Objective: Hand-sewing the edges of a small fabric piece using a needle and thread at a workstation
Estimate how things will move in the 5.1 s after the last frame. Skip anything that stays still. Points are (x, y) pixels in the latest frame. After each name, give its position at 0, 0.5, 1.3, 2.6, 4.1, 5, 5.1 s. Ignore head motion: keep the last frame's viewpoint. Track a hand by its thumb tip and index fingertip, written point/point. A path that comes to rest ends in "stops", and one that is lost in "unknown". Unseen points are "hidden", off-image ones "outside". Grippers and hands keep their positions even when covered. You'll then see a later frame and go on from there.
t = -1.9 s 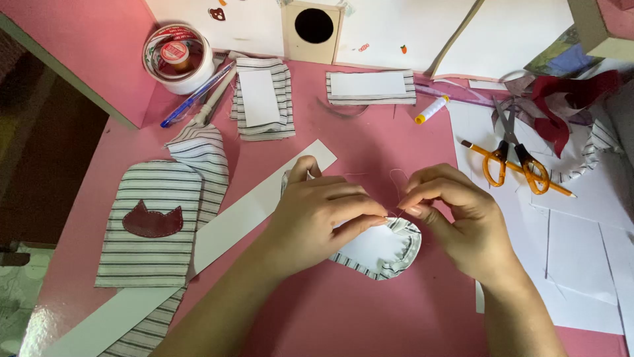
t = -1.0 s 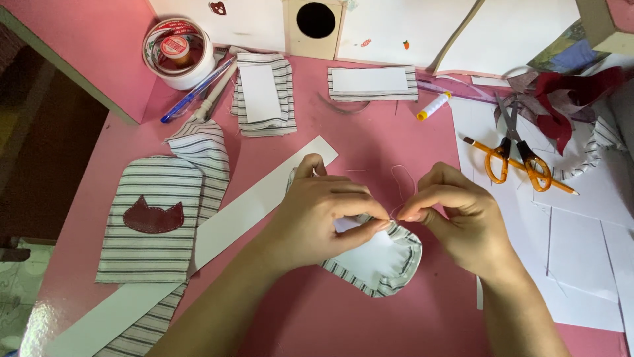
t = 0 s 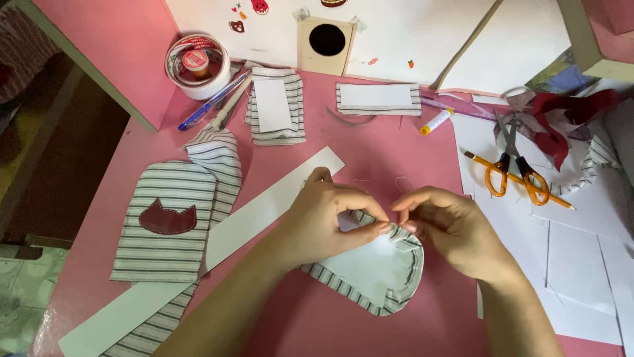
striped fabric piece with red heart and white backing: (363, 263) (346, 246) (332, 219) (331, 208) (351, 228) (354, 216) (359, 228)
sewing needle with white thread: (395, 224) (379, 212) (464, 193) (502, 167) (386, 203) stops
left hand: (386, 226)/(382, 228) (366, 212)/(367, 208) (345, 183)/(344, 192) (344, 169)/(339, 179) (365, 196)/(371, 190) (365, 184)/(365, 199) (376, 196)/(377, 206)
right hand: (406, 224)/(395, 212) (384, 223)/(384, 206) (516, 179)/(527, 187) (523, 163)/(509, 168) (394, 214)/(389, 215) (394, 212)/(394, 217) (394, 211)/(390, 206)

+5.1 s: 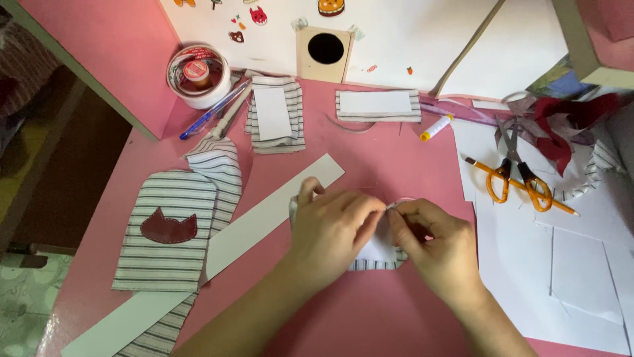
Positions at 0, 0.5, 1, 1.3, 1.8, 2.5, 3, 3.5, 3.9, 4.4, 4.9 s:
striped fabric piece with red heart and white backing: (359, 235) (305, 183) (287, 163) (365, 225) (375, 251) (376, 250) (377, 253) (379, 255) (379, 258) (379, 263) (366, 256)
sewing needle with white thread: (389, 207) (387, 247) (405, 227) (414, 217) (428, 203) (419, 206) (412, 214) (424, 204) (435, 196) (485, 181) (393, 220)
left hand: (375, 204)/(376, 214) (296, 149)/(296, 148) (270, 130)/(268, 128) (368, 197)/(373, 204) (388, 216)/(387, 229) (389, 219)/(390, 219) (392, 222)/(391, 223) (392, 217)/(389, 225) (391, 220)/(391, 228) (393, 221)/(393, 229) (381, 223)/(385, 217)
right hand: (394, 218)/(390, 213) (386, 252)/(398, 262) (481, 214)/(479, 233) (434, 194)/(421, 193) (451, 186)/(439, 189) (422, 205)/(412, 211) (418, 214)/(402, 218) (445, 184)/(429, 177) (442, 180)/(449, 206) (504, 157)/(490, 182) (391, 230)/(393, 218)

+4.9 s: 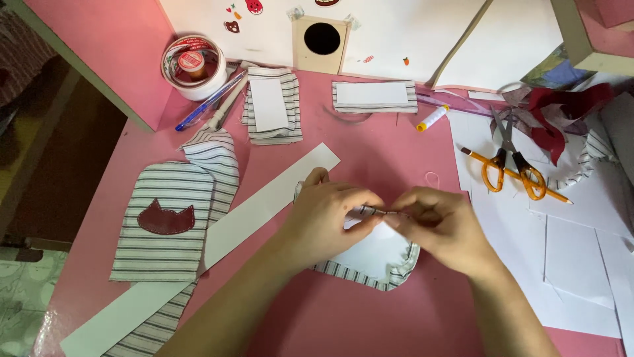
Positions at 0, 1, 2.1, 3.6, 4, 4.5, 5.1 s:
striped fabric piece with red heart and white backing: (361, 248) (375, 217) (375, 225) (385, 197) outside outside outside
left hand: (375, 215)/(379, 209) (356, 186)/(343, 199) (373, 201)/(372, 194) (325, 159)/(366, 163) (338, 164)/(380, 169) (342, 172)/(380, 173) (343, 174)/(383, 174)
right hand: (386, 222)/(388, 210) (416, 192)/(415, 189) (396, 206)/(400, 205) (435, 184)/(437, 188) outside/(630, 245) (622, 242)/(630, 248) (626, 250)/(621, 251)

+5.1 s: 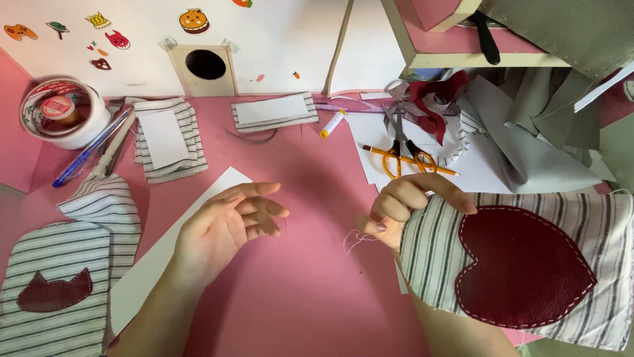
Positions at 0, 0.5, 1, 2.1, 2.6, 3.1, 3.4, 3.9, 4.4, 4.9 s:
striped fabric piece with red heart and white backing: (518, 266) (516, 271) (347, 250) (287, 267) (273, 268) (269, 270) (273, 268) (265, 269) (268, 269) (272, 269)
sewing needle with white thread: hidden hidden hidden (303, 224) (288, 221) (289, 220) (293, 217) (433, 177) (291, 226) (320, 209)
left hand: (233, 198)/(276, 188) (235, 199)/(275, 188) (234, 191)/(281, 187) (278, 235)/(280, 229) (278, 226)/(282, 221) (276, 230)/(281, 223) (276, 227)/(280, 221) (278, 229)/(279, 233) (277, 231)/(280, 227) (281, 237)/(285, 234)
right hand: (469, 211)/(468, 212) (461, 213)/(465, 216) (365, 197)/(366, 199) (304, 230)/(306, 222) (291, 228)/(295, 223) (289, 226)/(291, 218) (291, 224)/(293, 213) (475, 156)/(475, 176) (294, 232)/(292, 225) (326, 202)/(303, 186)

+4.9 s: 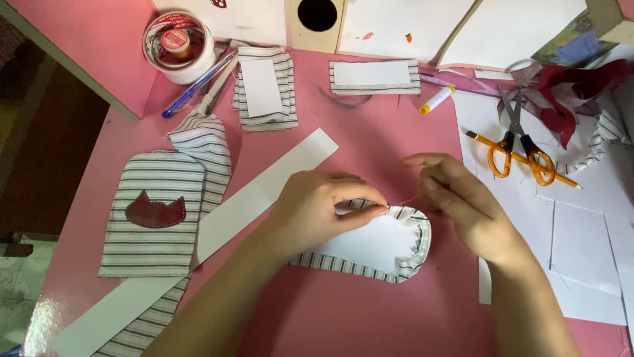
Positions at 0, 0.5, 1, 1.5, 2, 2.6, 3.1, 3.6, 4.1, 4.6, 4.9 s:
striped fabric piece with red heart and white backing: (363, 241) (363, 243) (364, 245) (361, 260) (361, 261) (366, 253) (361, 248) (355, 240) (346, 225) stops
sewing needle with white thread: (420, 190) (406, 203) (402, 205) (401, 214) (397, 216) (391, 199) (387, 194) (371, 196) stops
left hand: (379, 210)/(383, 208) (384, 210)/(381, 211) (383, 209)/(381, 212) (378, 223)/(388, 222) (376, 221)/(385, 221) (379, 205)/(381, 207) (374, 203)/(376, 198) (371, 195)/(366, 194) (354, 181)/(351, 187) (355, 180)/(352, 185) (354, 184)/(358, 183)
right hand: (431, 185)/(406, 162) (412, 195)/(409, 195) (410, 195)/(406, 201) (399, 207)/(400, 208) (393, 212)/(397, 214) (388, 219)/(397, 208) (395, 213)/(389, 185) (377, 203)/(376, 193) (571, 196)/(592, 172) (522, 211)/(513, 172) (386, 202)/(375, 203)

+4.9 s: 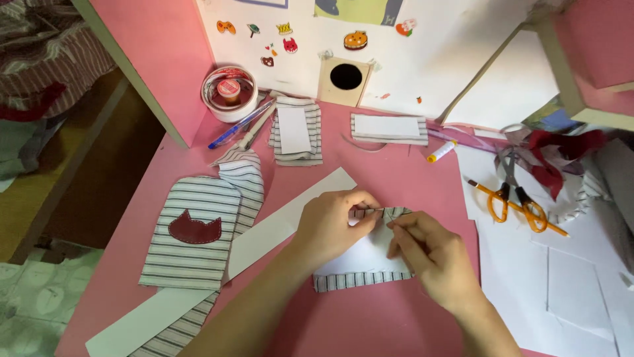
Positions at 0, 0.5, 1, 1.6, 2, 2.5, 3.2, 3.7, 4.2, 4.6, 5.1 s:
striped fabric piece with red heart and white backing: (363, 250) (366, 251) (367, 248) (372, 253) (341, 206) (332, 188) (334, 188) (338, 194) (341, 194) (346, 200) (347, 201)
sewing needle with white thread: (387, 224) (393, 222) (395, 222) (400, 219) (390, 235) (383, 329) hidden hidden (372, 300) (386, 262) (417, 262)
left hand: (374, 216)/(377, 215) (380, 213)/(378, 217) (380, 216)/(380, 215) (389, 220)/(389, 221) (334, 178)/(333, 173) (314, 156)/(311, 157) (316, 156)/(313, 157) (324, 161)/(320, 161) (327, 162)/(323, 162) (333, 165)/(329, 166) (334, 168)/(331, 167)
right hand: (400, 233)/(391, 234) (402, 234)/(397, 235) (404, 232)/(397, 233) (406, 229)/(402, 234) (399, 244)/(393, 246) (413, 236)/(404, 244) outside (404, 351)/outside (380, 289)/(372, 296) (404, 253)/(398, 256) (427, 241)/(412, 252)

